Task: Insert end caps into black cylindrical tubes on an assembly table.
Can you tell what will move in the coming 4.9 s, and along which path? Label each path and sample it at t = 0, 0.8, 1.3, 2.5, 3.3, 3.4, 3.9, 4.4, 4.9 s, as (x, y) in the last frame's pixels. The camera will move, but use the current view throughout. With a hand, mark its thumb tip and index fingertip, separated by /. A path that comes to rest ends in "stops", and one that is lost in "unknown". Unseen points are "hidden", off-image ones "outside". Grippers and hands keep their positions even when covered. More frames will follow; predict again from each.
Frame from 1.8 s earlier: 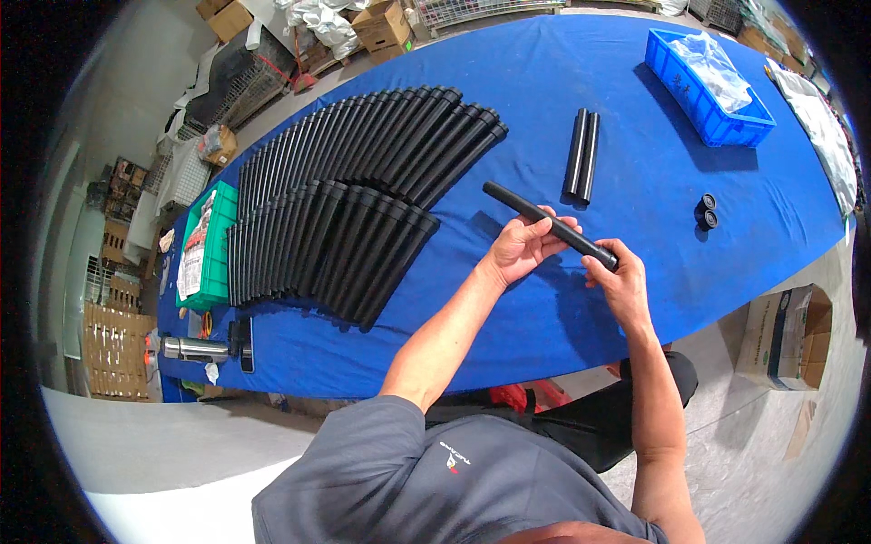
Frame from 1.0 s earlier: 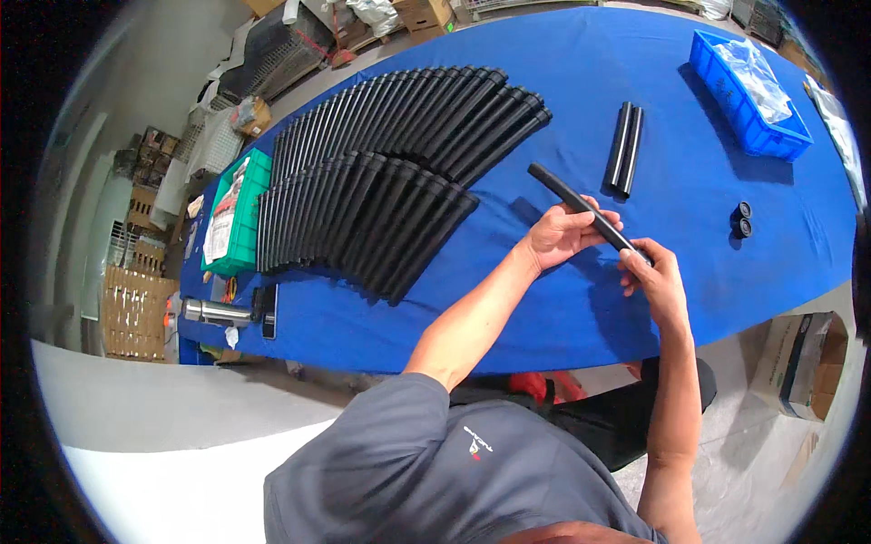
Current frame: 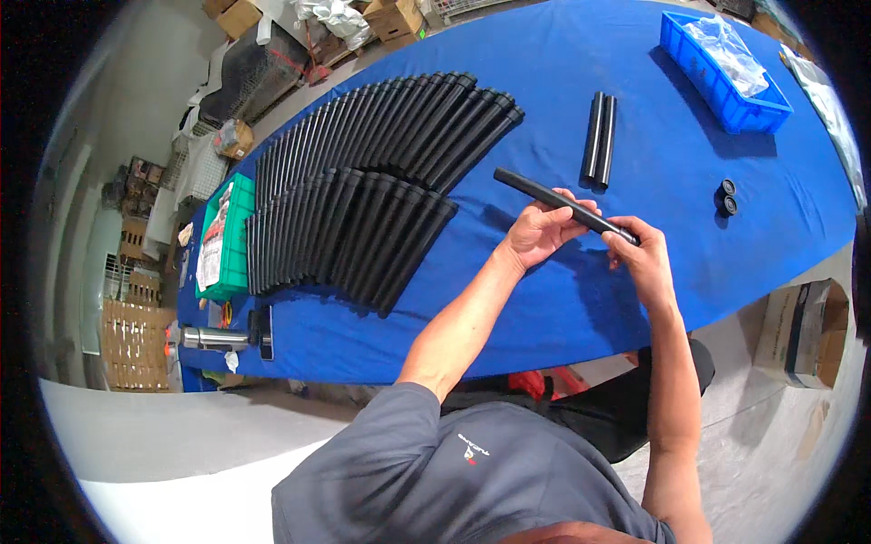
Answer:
black tube with end cap: (568, 205) (507, 137) (432, 116) hidden hidden hidden hidden hidden hidden
black cylindrical tube: (593, 137) (593, 137) (593, 137) (593, 137) (593, 137) (593, 137) (567, 127) (554, 169) (557, 168)
left hand: (567, 205)/(577, 196) (504, 151)/(501, 132) (447, 118)/(437, 106) (490, 158)/(477, 111) (539, 160)/(533, 117) (572, 177)/(574, 131) (567, 157)/(567, 139) (552, 217)/(551, 193) (566, 219)/(563, 194)
right hand: (606, 235)/(605, 226) (607, 222)/(619, 194) (599, 223)/(605, 197) (592, 233)/(597, 210) (581, 232)/(586, 208) (583, 231)/(587, 205) (594, 235)/(598, 211) (710, 200)/(736, 201) (708, 213)/(724, 200)

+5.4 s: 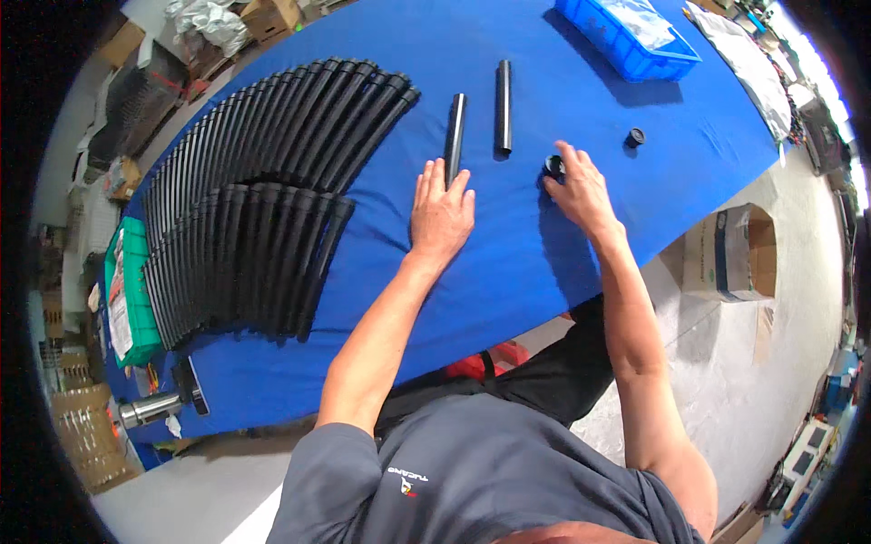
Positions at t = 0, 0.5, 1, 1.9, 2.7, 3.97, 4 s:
black cylindrical tube: (453, 143) (447, 149) (441, 284) (426, 277) (447, 288) (435, 311) (435, 311)
left hand: (470, 192)/(463, 168) (444, 190)/(446, 164) (385, 309)/(386, 275) (373, 290)/(380, 272) (402, 306)/(390, 283) (389, 340)/(380, 310) (388, 340)/(379, 308)
right hand: (549, 179)/(558, 153) (469, 213)/(468, 208) (449, 297)/(426, 278) (435, 291)/(417, 272) (458, 309)/(429, 280) (440, 334)/(408, 311) (439, 333)/(408, 311)

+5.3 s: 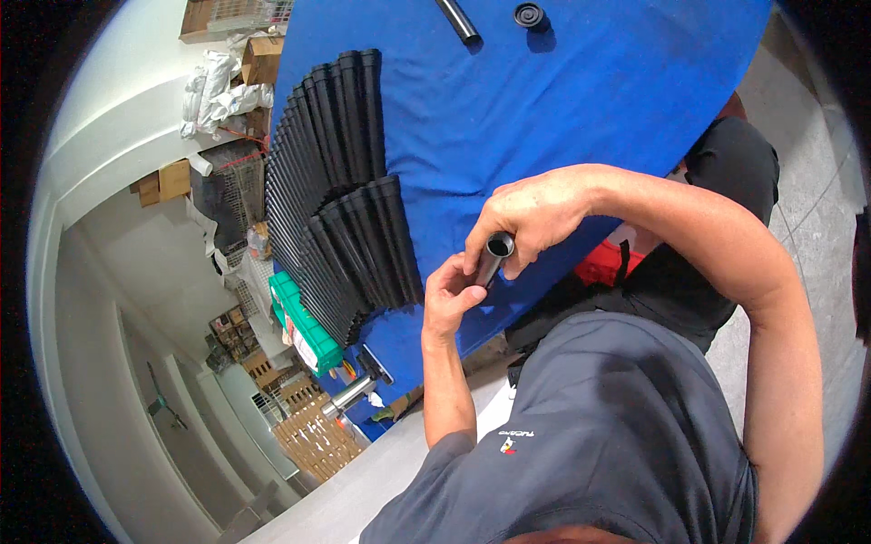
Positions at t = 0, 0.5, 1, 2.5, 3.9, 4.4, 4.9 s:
black cylindrical tube: (489, 265) (485, 258) (491, 249) (451, 93) (452, 88) (459, 77) (464, 74)
round black end cap: (529, 18) (529, 18) (529, 18) (544, 20) (531, 53) (552, 57) (554, 52)
left hand: (485, 290)/(480, 264) (468, 272)/(480, 257) (484, 275)/(491, 249) (445, 100)/(458, 72) (481, 68)/(478, 62) (447, 74)/(442, 64) (455, 69)/(449, 63)
right hand: (517, 281)/(477, 271) (514, 273)/(474, 262) (519, 269)/(479, 258) (559, 26)/(545, 9) (536, 71)/(529, 43) (542, 77)/(543, 54) (541, 73)/(544, 47)

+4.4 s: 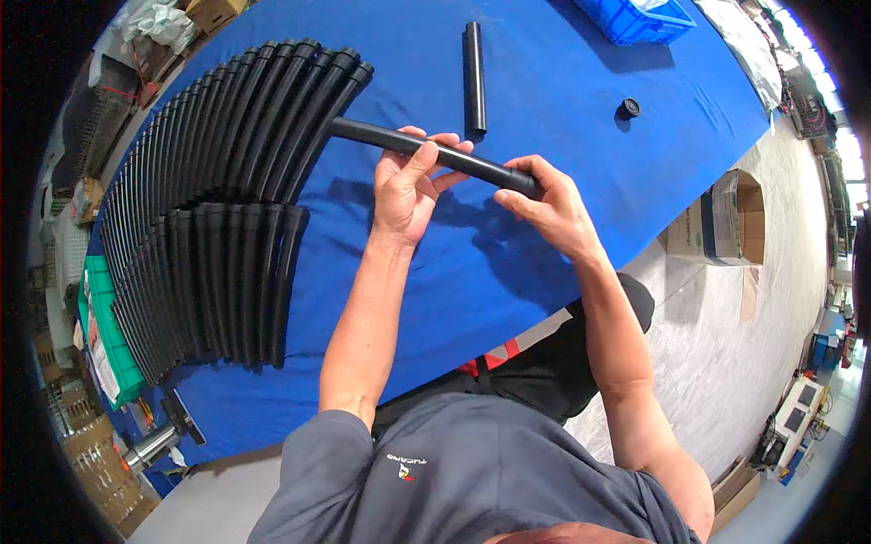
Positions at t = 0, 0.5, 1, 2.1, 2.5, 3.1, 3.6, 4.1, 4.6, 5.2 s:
black cylindrical tube: (430, 151) (436, 151) (439, 153) (440, 155) (450, 150) (446, 153) (445, 151) (436, 155) (432, 164) (438, 161)
round black end cap: (524, 184) (528, 180) (530, 189) (527, 197) (534, 196) (531, 196) (532, 193) (516, 202) (493, 202) (491, 203)
left hand: (427, 143)/(426, 130) (437, 143)/(433, 134) (444, 153)/(432, 130) (449, 153)/(441, 142) (460, 147)/(449, 138) (456, 146)/(445, 140) (456, 147)/(445, 139) (445, 149)/(442, 137) (416, 157)/(416, 140) (421, 150)/(426, 136)
right hand: (501, 192)/(506, 172) (500, 188)/(511, 167) (496, 196)/(496, 183) (497, 197)/(494, 190) (502, 199)/(499, 188) (502, 196)/(499, 183) (502, 195)/(499, 183) (493, 206)/(489, 195) (478, 205)/(476, 193) (480, 204)/(487, 173)

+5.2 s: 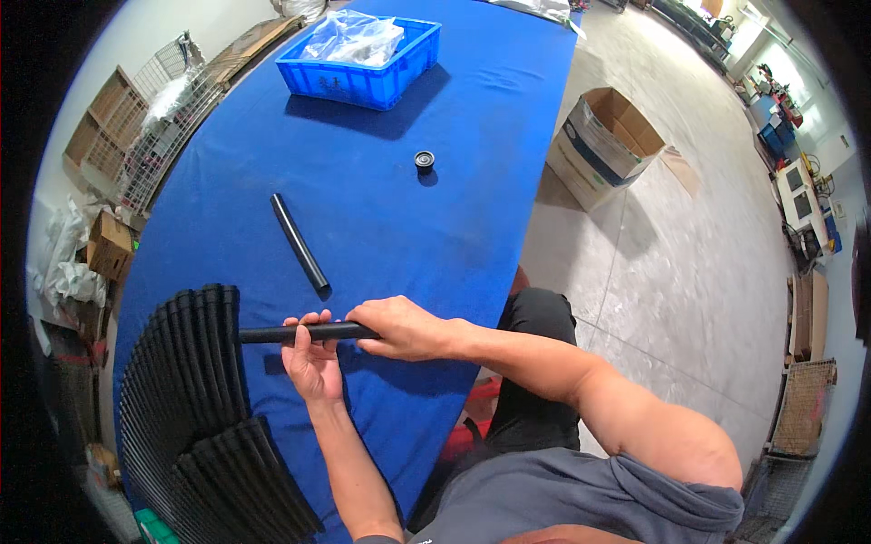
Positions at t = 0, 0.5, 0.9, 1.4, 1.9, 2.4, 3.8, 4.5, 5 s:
round black end cap: (372, 330) (372, 331) (372, 333) (371, 335) hidden hidden (387, 324) stops
left hand: (298, 330)/(295, 317) (294, 338)/(293, 324) (293, 337)/(293, 324) (293, 331)/(293, 320) (293, 329)/(293, 319) (291, 335)/(291, 325) (308, 323)/(307, 319) (311, 313)/(312, 317) (312, 310)/(312, 313)
right hand: (358, 343)/(348, 315) (363, 350)/(362, 343) (362, 349)/(358, 333) (362, 352)/(360, 332) (351, 348)/(349, 323) (356, 353)/(356, 350) (363, 342)/(370, 339) (372, 333)/(377, 330) (364, 326)/(364, 310)

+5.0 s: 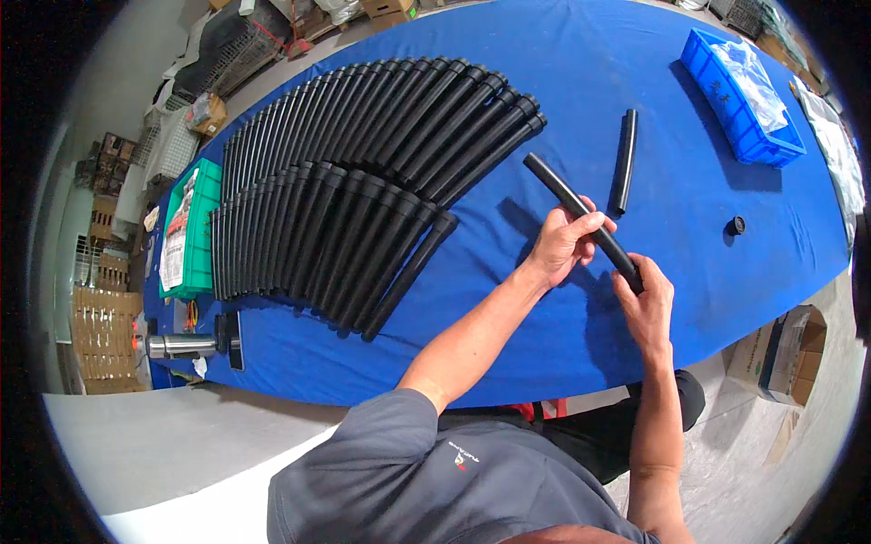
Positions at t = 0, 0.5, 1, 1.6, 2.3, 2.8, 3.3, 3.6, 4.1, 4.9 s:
right hand: (616, 266)/(626, 257) (610, 281)/(604, 274) (612, 276)/(614, 268) (610, 280)/(613, 272) (620, 269)/(633, 258) (615, 277)/(612, 274) (612, 276)/(612, 270) (612, 275)/(616, 268) (611, 277)/(609, 275) (616, 273)/(631, 255)

